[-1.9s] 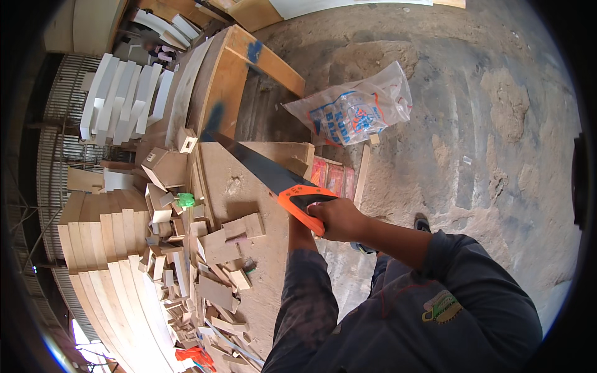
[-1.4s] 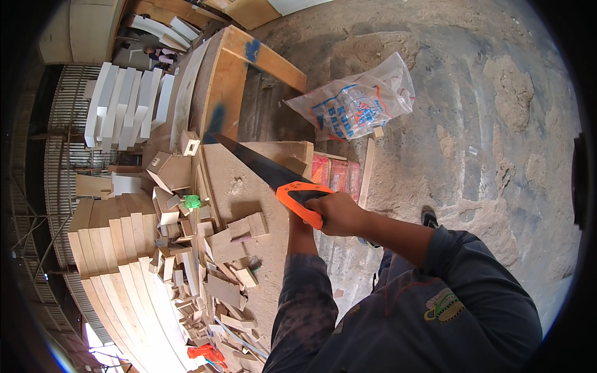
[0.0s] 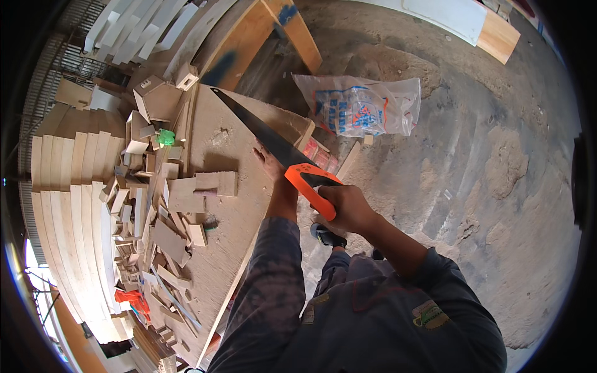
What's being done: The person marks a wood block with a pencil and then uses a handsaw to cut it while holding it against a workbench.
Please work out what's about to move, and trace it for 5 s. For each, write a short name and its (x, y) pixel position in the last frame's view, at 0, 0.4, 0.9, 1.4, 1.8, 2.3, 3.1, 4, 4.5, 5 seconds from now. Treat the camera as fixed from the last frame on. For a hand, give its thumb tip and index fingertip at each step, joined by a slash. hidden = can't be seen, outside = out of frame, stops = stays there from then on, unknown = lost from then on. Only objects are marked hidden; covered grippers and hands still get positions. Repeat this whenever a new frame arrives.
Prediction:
handsaw with orange handle: (285, 157) (285, 147) (292, 149) (311, 155) (325, 141) (319, 144) (297, 154) (320, 162) (327, 167) (324, 166)
small wood block: (285, 135) (289, 134) (296, 131) (299, 127) hidden hidden (296, 132) (297, 129) stops
left hand: (284, 149)/(269, 137) (292, 145)/(273, 132) (292, 143)/(276, 128) (291, 142)/(276, 128) (296, 145)/(274, 126) (294, 146)/(274, 127) stops
right hand: (320, 215)/(324, 203) (313, 185)/(317, 178) (314, 186)/(318, 177) (342, 200)/(350, 200) (370, 165)/(374, 176) (361, 173)/(364, 179) (322, 197)/(333, 195) (353, 215)/(361, 215) (361, 217)/(369, 219) (352, 215)/(358, 213)

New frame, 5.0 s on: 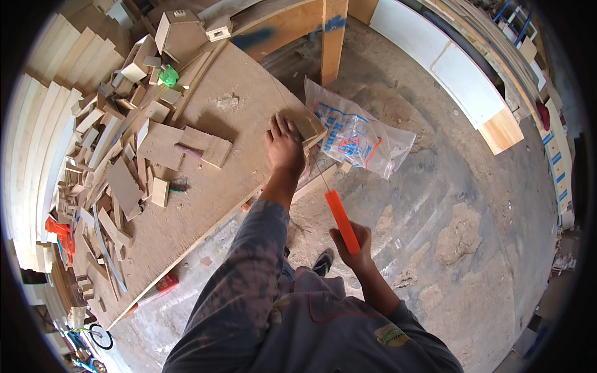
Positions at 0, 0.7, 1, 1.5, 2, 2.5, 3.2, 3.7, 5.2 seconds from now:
handsaw with orange handle: (321, 174) (317, 150) (330, 188) (318, 160) (318, 155) (315, 151) (307, 136) (314, 157) (315, 167)
small wood block: (304, 127) (307, 125) (306, 126) (311, 129) (304, 125) (299, 130) (290, 126) (294, 125) (298, 122)
left hand: (292, 138)/(285, 118) (293, 137)/(286, 117) (294, 138)/(287, 118) (296, 142)/(293, 119) (304, 140)/(290, 110) (288, 121)/(285, 111) (279, 120)/(275, 110) (281, 119)/(277, 110) (286, 115)/(280, 106)
right hand: (331, 229)/(337, 230) (331, 205)/(338, 212) (340, 245)/(346, 248) (325, 211)/(333, 218) (322, 201)/(327, 202) (319, 201)/(322, 203) (306, 198)/(312, 194) (317, 223)/(321, 220) (315, 233)/(319, 232)

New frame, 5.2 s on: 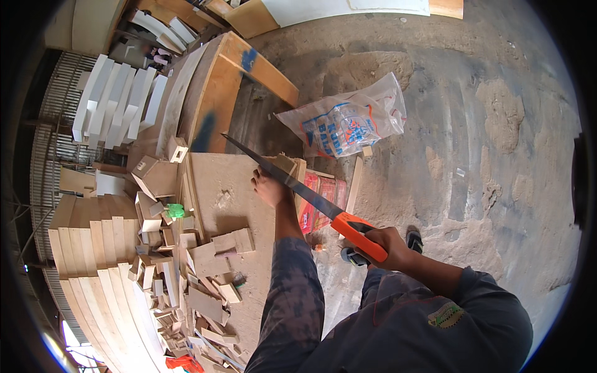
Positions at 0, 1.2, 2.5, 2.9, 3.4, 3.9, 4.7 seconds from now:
handsaw with orange handle: (312, 198) (298, 175) (322, 191) (305, 183) (308, 180) (320, 185) (310, 177)
small wood block: (284, 165) (293, 156) (288, 155) (288, 154) (290, 154) (291, 155) hidden
left hand: (270, 170)/(261, 167) (277, 164)/(276, 163) (269, 163)/(268, 162) (271, 162)/(268, 161) (269, 161)/(267, 160) (297, 174)/(272, 157) (291, 166)/(274, 157)
right hand: (352, 249)/(357, 243) (336, 214)/(346, 216) (364, 234)/(373, 234) (340, 224)/(350, 222) (354, 223)/(362, 220) (364, 229)/(372, 226) (367, 213)/(365, 184)

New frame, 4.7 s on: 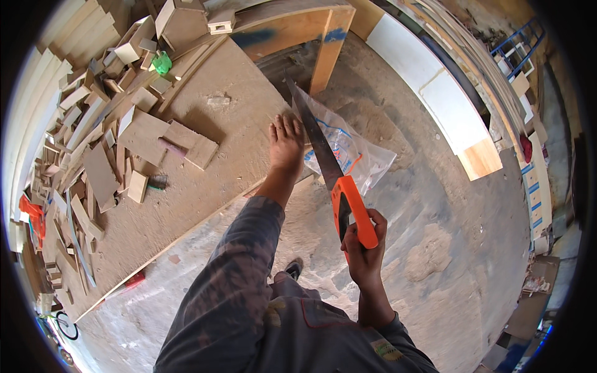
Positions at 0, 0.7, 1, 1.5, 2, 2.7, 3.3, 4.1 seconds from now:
handsaw with orange handle: (329, 169) (326, 146) (321, 146) (317, 132) (311, 117) (309, 119) (334, 136) (324, 146)
left hand: (296, 138)/(293, 119) (299, 140)/(297, 119) (299, 139)/(296, 117) (301, 135)/(298, 117) (307, 136)/(303, 119) (304, 136)/(299, 115) (301, 133)/(294, 115) (296, 114)/(292, 113)
right hand: (346, 233)/(362, 213) (348, 191)/(354, 195) (339, 196)/(346, 198) (332, 171)/(339, 168) (319, 144)/(326, 142) (321, 154)/(326, 155) (366, 171)/(368, 170) (338, 194)/(349, 183)

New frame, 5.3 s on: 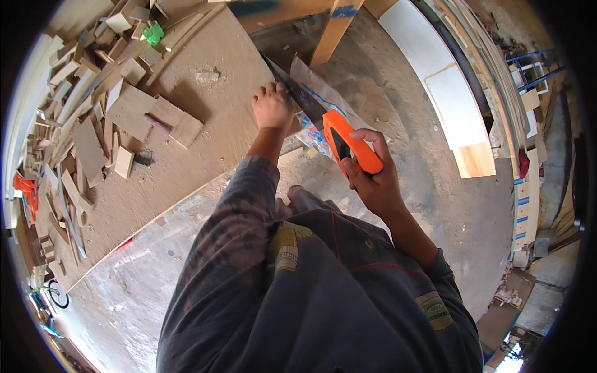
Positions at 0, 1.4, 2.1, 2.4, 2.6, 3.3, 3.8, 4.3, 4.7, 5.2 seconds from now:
handsaw with orange handle: (319, 115) (302, 142) (293, 147) (296, 146) (296, 145) (291, 128) (289, 136) (292, 137) (294, 131) (295, 149)
small wood block: hidden (297, 107) (278, 118) (270, 117) (273, 118) (270, 114) (269, 112) (267, 111) (273, 115) (274, 109)
left hand: (283, 96)/(280, 90) (283, 106)/(280, 95) (266, 115)/(262, 103) (254, 109)/(253, 99) (256, 111)/(255, 102) (252, 107)/(251, 96) (249, 107)/(247, 96) (248, 108)/(246, 97) (255, 107)/(255, 95) (258, 106)/(255, 93)
right hand: (344, 163)/(353, 140) (307, 194)/(314, 193) (293, 213)/(299, 211) (296, 209)/(302, 205) (296, 210)/(301, 204) (291, 193)/(295, 189) (290, 202)/(292, 197) (291, 207)/(292, 200) (289, 197)/(291, 191) (297, 212)/(300, 207)

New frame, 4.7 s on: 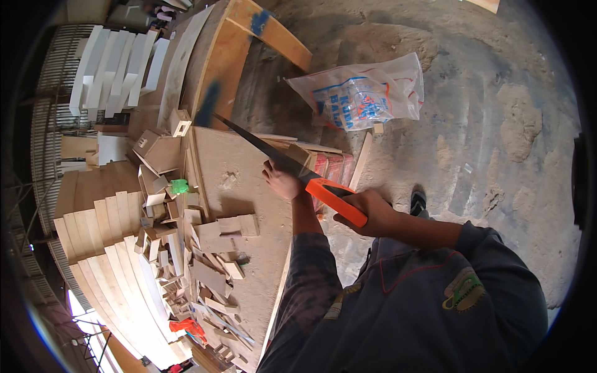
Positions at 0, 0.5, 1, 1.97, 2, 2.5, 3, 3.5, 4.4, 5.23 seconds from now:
handsaw with orange handle: (297, 170) (311, 180) (297, 166) (299, 165) (294, 162) (291, 163) (304, 168) (308, 172) (297, 170) (322, 180)
small wood block: (296, 155) (291, 151) (298, 154) (295, 147) (295, 146) (294, 146) (298, 143) (296, 150) (290, 151) (288, 150)
left hand: (278, 164)/(270, 157) (279, 162)/(267, 156) (284, 159)/(275, 156) (283, 155)/(271, 151) (284, 154)/(271, 151) (284, 151)/(274, 151) (283, 150)/(280, 150) (281, 156)/(279, 155) (302, 166)/(274, 160) (296, 169)/(270, 161)
right hand: (338, 220)/(339, 212) (355, 226)/(356, 219) (334, 213)/(334, 204) (341, 215)/(344, 206) (340, 214)/(343, 204) (332, 207)/(336, 199) (342, 206)/(350, 204) (346, 214)/(348, 206) (341, 214)/(343, 204) (367, 222)/(365, 215)

